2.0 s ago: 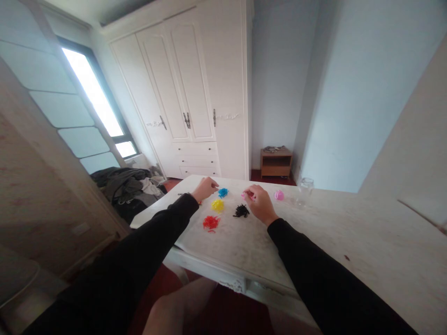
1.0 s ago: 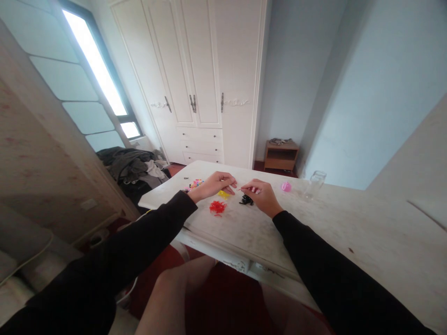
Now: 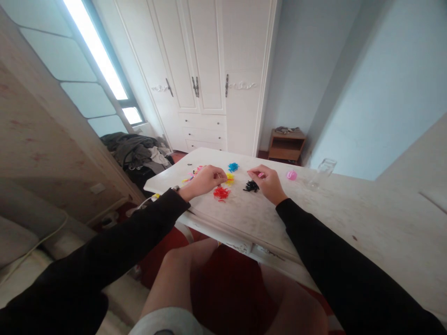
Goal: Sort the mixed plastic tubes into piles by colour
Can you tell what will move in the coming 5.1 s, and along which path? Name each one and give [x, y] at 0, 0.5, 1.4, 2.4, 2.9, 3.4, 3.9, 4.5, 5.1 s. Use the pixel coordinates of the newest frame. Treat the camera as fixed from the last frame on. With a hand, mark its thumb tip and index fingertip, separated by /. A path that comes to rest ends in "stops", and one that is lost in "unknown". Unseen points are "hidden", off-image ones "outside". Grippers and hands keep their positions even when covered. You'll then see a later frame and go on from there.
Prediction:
red plastic tube: [226, 181] [221, 180] [219, 188] hidden hidden hidden hidden hidden hidden
left hand: [227, 181]/[226, 183] [220, 180]/[221, 182] [218, 186]/[218, 187] [231, 170]/[231, 171] [231, 173]/[232, 175] [206, 167]/[207, 167] [207, 176]/[207, 177] [201, 171]/[200, 169] [207, 179]/[208, 179]

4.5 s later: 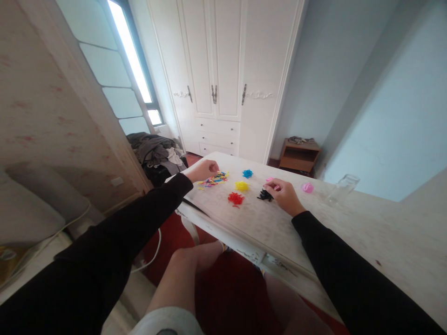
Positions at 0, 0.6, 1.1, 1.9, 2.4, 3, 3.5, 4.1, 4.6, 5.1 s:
black plastic tube: hidden hidden hidden hidden hidden hidden hidden hidden [249, 176] [269, 172]
left hand: [216, 175]/[216, 173] [222, 183]/[223, 183] [218, 182]/[222, 182] [201, 184]/[200, 181] [203, 180]/[202, 178] [205, 183]/[205, 180] [204, 183]/[207, 181] [244, 177]/[241, 173] [248, 178]/[247, 177] [269, 171]/[267, 170]
right hand: [265, 186]/[265, 190] [264, 187]/[264, 190] [264, 187]/[263, 190] [264, 188]/[264, 192] [264, 188]/[264, 192] [264, 189]/[263, 192] [263, 189]/[263, 192] [275, 181]/[274, 185] [271, 182]/[272, 186] [275, 177]/[274, 179]

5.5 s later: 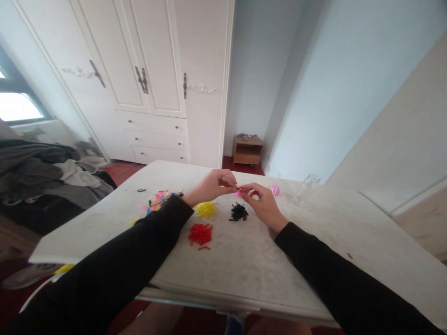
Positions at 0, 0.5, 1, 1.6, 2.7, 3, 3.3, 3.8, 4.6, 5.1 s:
black plastic tube: [237, 187] [237, 188] [234, 185] [235, 189] [234, 185] [236, 189] [238, 190] [237, 188] [232, 186] [229, 185]
yellow plastic tube: hidden hidden hidden hidden [231, 182] hidden hidden hidden [235, 203] [235, 203]
left hand: [240, 191]/[234, 187] [238, 190]/[234, 188] [235, 188]/[235, 189] [238, 192]/[237, 189] [236, 186]/[233, 184] [238, 190]/[235, 188] [239, 192]/[235, 189] [238, 188]/[234, 187] [238, 191]/[235, 192] [226, 181]/[224, 183]
right hand: [240, 193]/[239, 191] [243, 191]/[244, 194] [243, 190]/[244, 193] [242, 190]/[243, 194] [250, 189]/[250, 191] [249, 189]/[249, 190] [242, 190]/[242, 190] [242, 192]/[241, 195] [241, 191]/[242, 194] [248, 188]/[249, 191]

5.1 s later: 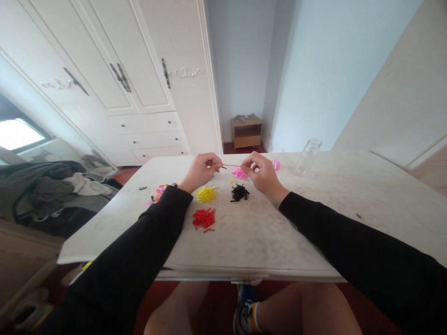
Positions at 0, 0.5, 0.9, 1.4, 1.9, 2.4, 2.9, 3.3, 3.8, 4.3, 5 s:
black plastic tube: [224, 167] [222, 163] [222, 164] [223, 164] [224, 168] [232, 172] [232, 169] [237, 164] [239, 184] hidden hidden
yellow plastic tube: [234, 186] [234, 186] [234, 186] [234, 186] [234, 186] [234, 186] [234, 186] [234, 186] [234, 186] [231, 182] [232, 173]
red plastic tube: [233, 166] [213, 215] hidden hidden hidden hidden hidden hidden hidden hidden hidden
left hand: [220, 164]/[219, 167] [220, 160]/[219, 162] [222, 161]/[220, 164] [222, 162]/[221, 164] [226, 168]/[223, 163] [232, 175]/[229, 168] [227, 170]/[224, 170] [230, 170]/[228, 170] [230, 184]/[231, 186] [228, 182]/[232, 177] [233, 175]/[231, 171]
right hand: [243, 167]/[245, 170] [217, 215]/[218, 220] [223, 190]/[225, 196] [229, 176]/[233, 190] unknown

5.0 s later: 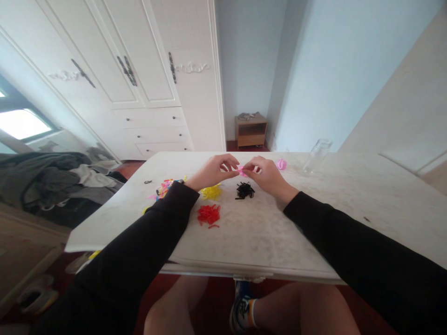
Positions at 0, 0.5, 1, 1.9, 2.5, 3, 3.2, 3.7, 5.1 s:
yellow plastic tube: [239, 170] [231, 173] [223, 176] hidden hidden hidden hidden hidden hidden
left hand: [239, 172]/[237, 168] [217, 154]/[217, 157] [223, 176]/[219, 178] [182, 141]/[185, 148] [153, 199]/[148, 197] [147, 220]/[143, 219] [144, 214]/[142, 212] [145, 210]/[147, 207] [147, 211]/[150, 211]
right hand: [243, 171]/[244, 174] [253, 160]/[254, 165] [252, 162]/[251, 166] [253, 165]/[252, 169] [248, 168]/[249, 175] [249, 169]/[248, 174] stops

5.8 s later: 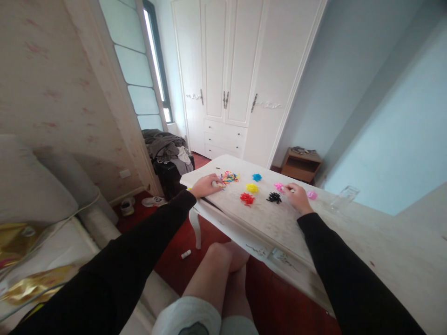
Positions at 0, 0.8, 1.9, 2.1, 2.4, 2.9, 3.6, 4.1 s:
left hand: [223, 187]/[224, 184] [220, 182]/[221, 184] [272, 216]/[279, 214] [272, 215]/[276, 215] [272, 213]/[275, 215] [270, 215]/[277, 215] [274, 209]/[275, 211] [274, 209]/[274, 210]
right hand: [283, 188]/[283, 191] [281, 188]/[281, 193] [284, 214]/[282, 213] [280, 220]/[278, 217] [279, 216]/[279, 216] [280, 213]/[281, 214] [279, 213]/[279, 212] [278, 209]/[281, 211]

